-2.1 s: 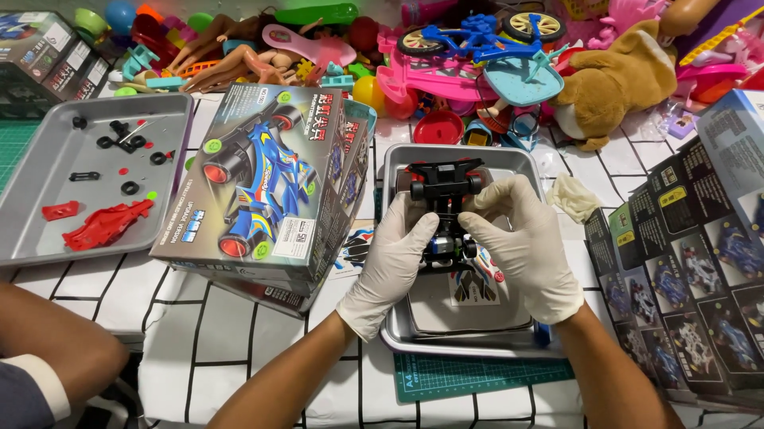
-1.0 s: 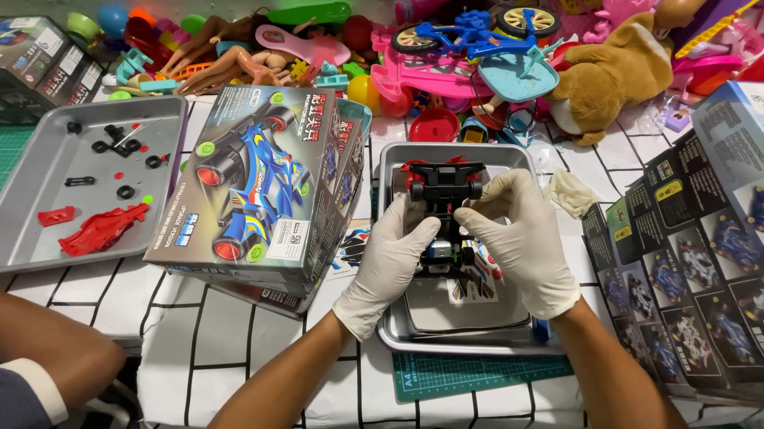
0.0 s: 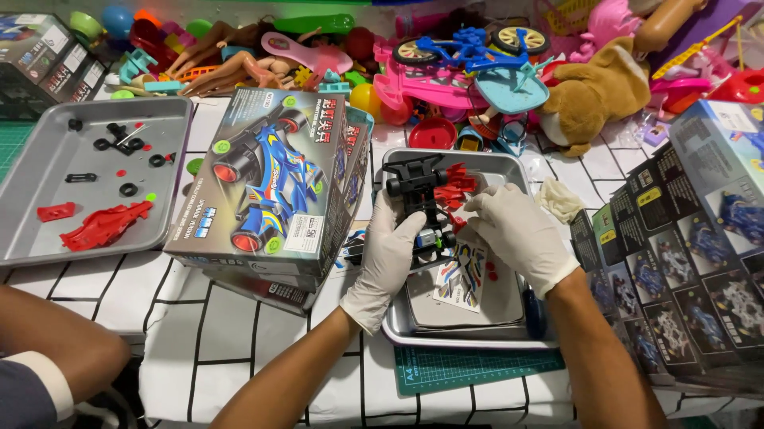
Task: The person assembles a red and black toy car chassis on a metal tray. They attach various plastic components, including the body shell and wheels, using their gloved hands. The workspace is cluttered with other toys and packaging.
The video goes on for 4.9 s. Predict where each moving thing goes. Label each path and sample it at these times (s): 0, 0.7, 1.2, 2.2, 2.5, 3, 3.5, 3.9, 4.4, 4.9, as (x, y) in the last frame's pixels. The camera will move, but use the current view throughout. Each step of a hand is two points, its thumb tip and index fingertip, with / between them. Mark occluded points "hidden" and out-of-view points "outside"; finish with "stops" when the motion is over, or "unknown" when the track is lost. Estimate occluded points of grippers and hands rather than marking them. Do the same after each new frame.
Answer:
black toy car chassis: (421, 205) (393, 201) (408, 205) (421, 215) (418, 216) (416, 212) (419, 213) (414, 217) (407, 218) (414, 211)
red car body shell: (455, 186) (450, 189) (489, 171) (427, 207) (421, 209) (415, 203) (421, 204) (423, 209) (411, 209) (419, 201)
left hand: (429, 211)/(416, 180) (413, 207)/(405, 203) (428, 203)/(417, 184) (427, 214)/(429, 190) (428, 215)/(424, 191) (440, 205)/(434, 184) (434, 209)/(428, 181) (425, 202)/(412, 174) (404, 194)/(403, 174) (448, 221)/(423, 183)
right hand: (472, 221)/(473, 213) (466, 194)/(465, 180) (494, 177)/(497, 165) (433, 235)/(424, 218) (425, 254)/(421, 219) (429, 249)/(424, 216) (423, 255)/(425, 215) (428, 269)/(418, 186) (430, 251)/(408, 201) (435, 250)/(422, 200)

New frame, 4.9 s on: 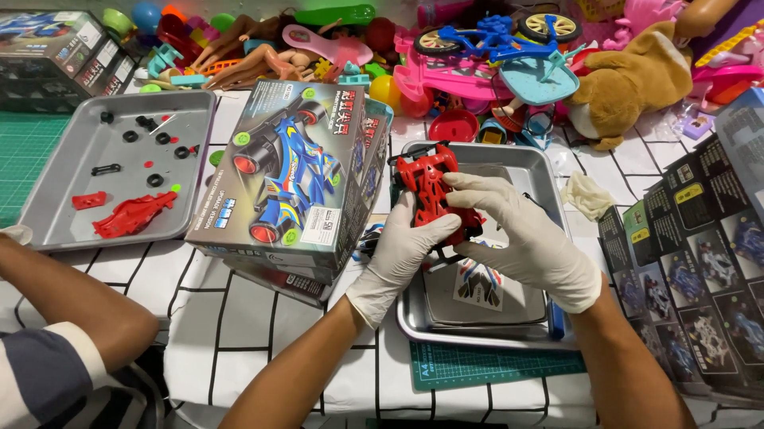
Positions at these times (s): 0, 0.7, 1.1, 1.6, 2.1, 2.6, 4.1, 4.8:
black toy car chassis: (432, 205) (422, 199) (427, 200) (426, 196) (428, 199) (430, 199) (425, 202) (451, 159)
red car body shell: (437, 194) (422, 189) (426, 189) (425, 190) (428, 190) (430, 190) (425, 193) (452, 147)
left hand: (467, 215)/(442, 176) (452, 210)/(425, 185) (452, 210)/(423, 183) (441, 205)/(428, 183) (444, 206)/(428, 180) (450, 206)/(435, 179) (445, 201)/(419, 179) (471, 146)/(446, 134)
right hand: (453, 245)/(440, 193) (480, 230)/(473, 221) (477, 236)/(472, 227) (509, 181)/(513, 181) (468, 224)/(467, 230) (459, 227)/(463, 235) (498, 214)/(500, 209) (518, 187)/(521, 190)

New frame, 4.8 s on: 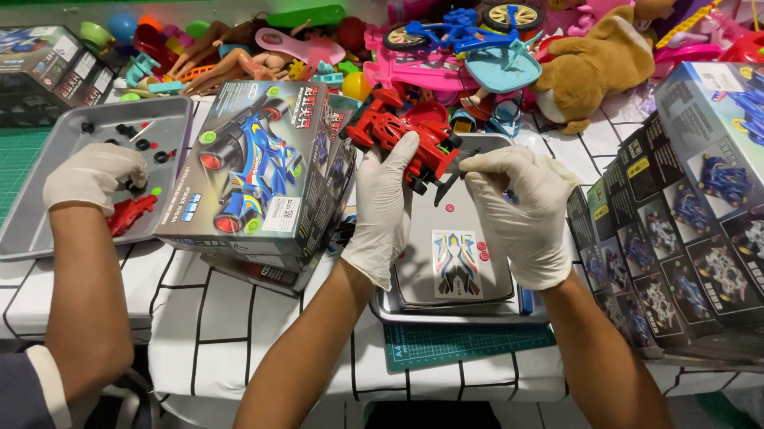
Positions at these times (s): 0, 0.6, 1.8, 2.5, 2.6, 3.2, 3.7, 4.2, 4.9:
black toy car chassis: (403, 145) (404, 167) (406, 168) (398, 167) (398, 166) (398, 162) (392, 161) (393, 148) (394, 155)
red car body shell: (403, 133) (400, 156) (402, 159) (394, 158) (394, 157) (395, 154) (389, 152) (392, 140) (395, 147)
red rear spoiler: hidden (452, 171) (459, 177) (450, 175) (450, 174) (448, 172) (443, 171) (428, 192) (423, 201)
left hand: (417, 130)/(399, 122) (422, 148)/(406, 146) (432, 152)/(411, 145) (424, 145)/(404, 141) (424, 146)/(403, 142) (425, 146)/(401, 141) (413, 143)/(394, 138) (423, 149)/(392, 135) (421, 154)/(391, 127)
right hand: (464, 167)/(464, 169) (452, 166)/(453, 167) (450, 167)/(459, 162) (438, 173)/(451, 162) (438, 172)/(449, 165) (441, 176)/(445, 167) (443, 176)/(451, 165) (478, 164)/(477, 159) (466, 220)/(459, 204)

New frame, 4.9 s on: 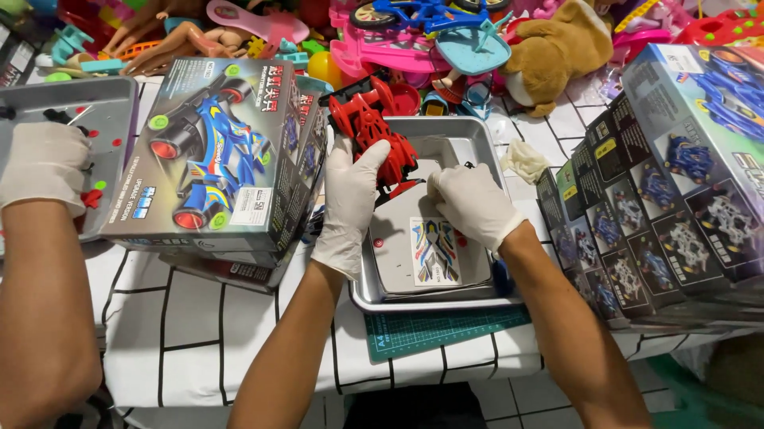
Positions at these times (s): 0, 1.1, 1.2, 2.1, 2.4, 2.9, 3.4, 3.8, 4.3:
black toy car chassis: (372, 141) (373, 144) (367, 138) (370, 128) (372, 125) (382, 132) (371, 130) (376, 137) (421, 185)
red car body shell: (372, 132) (372, 134) (367, 130) (368, 117) (370, 115) (380, 121) (368, 120) (373, 127) (424, 174)
red rear spoiler: (403, 188) (413, 182) (412, 178) (423, 144) (427, 147) (437, 152) (422, 154) (419, 163) (427, 223)
small red roller: hidden (430, 176) (432, 165) (433, 122) (438, 124) (448, 128) (434, 139) (435, 160) (451, 243)
small red roller: (378, 243) (378, 243) (378, 243) hidden hidden (426, 188) (407, 192) (400, 201) (389, 236)
small red roller: (460, 233) (460, 233) (460, 233) (460, 233) (460, 233) (460, 233) (460, 233) (465, 191) (473, 119)
left hand: (401, 140)/(368, 112) (395, 134)/(366, 117) (388, 132)/(361, 116) (386, 133)/(367, 118) (392, 129)/(373, 116) (409, 131)/(386, 119) (385, 128)/(368, 118) (382, 130)/(373, 126) (432, 169)/(429, 154)
right hand: (444, 206)/(436, 191) (432, 163)/(435, 144) (440, 153)/(443, 136) (389, 230)/(384, 214) (436, 173)/(442, 160) (419, 189)/(420, 178) (448, 221)/(450, 210) (462, 229)/(463, 219) (465, 119)/(467, 100)

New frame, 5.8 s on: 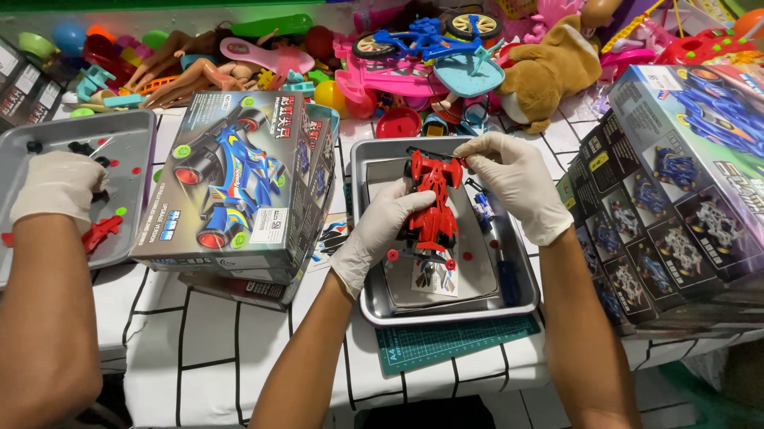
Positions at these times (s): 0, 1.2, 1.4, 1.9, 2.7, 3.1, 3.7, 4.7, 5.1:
black toy car chassis: (431, 209) (430, 207) (430, 208) (429, 207) (420, 196) (417, 198) (423, 225) (430, 243) (431, 241)
red car body shell: (432, 200) (432, 201) (431, 202) (431, 201) (422, 189) (417, 192) (427, 218) (434, 236) (435, 234)
red rear spoiler: (430, 247) (422, 250) (423, 249) (424, 250) (425, 230) (430, 229) (412, 259) (418, 276) (417, 274)
small red roller: (450, 265) (445, 267) (446, 266) (446, 265) (449, 247) (455, 247) (427, 288) (426, 302) (427, 300)
small red roller: (393, 255) (387, 254) (388, 255) (388, 255) (390, 245) (396, 248) (372, 256) (379, 267) (379, 266)
small red roller: (461, 161) hidden hidden (470, 163) (447, 147) (428, 152) hidden hidden hidden
left hand: (441, 196)/(443, 180) (434, 198)/(436, 178) (438, 197)/(440, 175) (438, 200)/(439, 175) (428, 181)/(430, 166) (424, 186)/(414, 167) (445, 205)/(452, 186) (444, 221)/(450, 200) (445, 219)/(452, 197)
right hand: (461, 156)/(455, 147) (474, 157)/(465, 155) (472, 159)/(463, 153) (473, 158)/(462, 151) (470, 216)/(468, 211) (469, 256)/(471, 247) (431, 154)/(432, 143) (437, 177)/(429, 169) (437, 180)/(430, 172)

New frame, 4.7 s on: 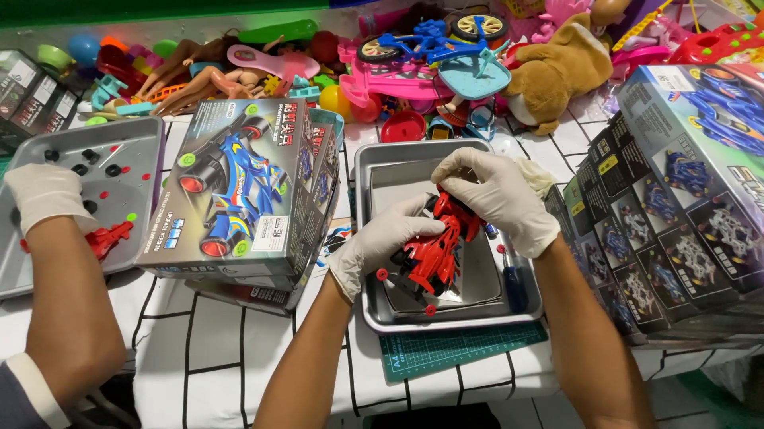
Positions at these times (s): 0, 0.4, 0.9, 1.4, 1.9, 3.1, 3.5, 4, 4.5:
black toy car chassis: (434, 250) (435, 249) (423, 210) (397, 180) (402, 176) (389, 163) (388, 157) (394, 159) (394, 160)
red car body shell: (438, 243) (439, 242) (425, 203) (396, 172) (402, 170) (388, 154) (388, 149) (393, 151) (394, 151)
red rear spoiler: (421, 284) (421, 282) (425, 245) (413, 213) (417, 216) (428, 186) (431, 177) (441, 176) (441, 179)
small red roller: (430, 310) (430, 308) (451, 265) (440, 220) (442, 220) (450, 181) (448, 167) hidden hidden
small red roller: (382, 274) (382, 274) (388, 257) (385, 236) (388, 234) (411, 220) (421, 211) stops
small red roller: hidden hidden (457, 162) (405, 124) (417, 117) (375, 109) (365, 108) (371, 101) (374, 104)
small red roller: hidden hidden (401, 153) (353, 137) (362, 131) (335, 146) (334, 152) (341, 148) (345, 149)
colorful sticker sheet: (440, 273) (440, 273) (440, 273) (432, 264) (430, 260) (417, 225) stops
left hand: (448, 228)/(454, 207) (448, 227)/(457, 204) (424, 190)/(424, 168) (392, 168)/(384, 148) (410, 172)/(395, 145) (400, 171)/(378, 154) (401, 165)/(373, 150) (410, 164)/(379, 140) (415, 164)/(391, 144)
right hand: (441, 183)/(432, 175) (440, 186)/(433, 179) (488, 149)/(492, 134) (448, 250)/(450, 240) (418, 290)/(429, 224) (415, 276)/(418, 266) (448, 209)/(446, 200) (431, 218)/(429, 211) (433, 217)/(430, 212)

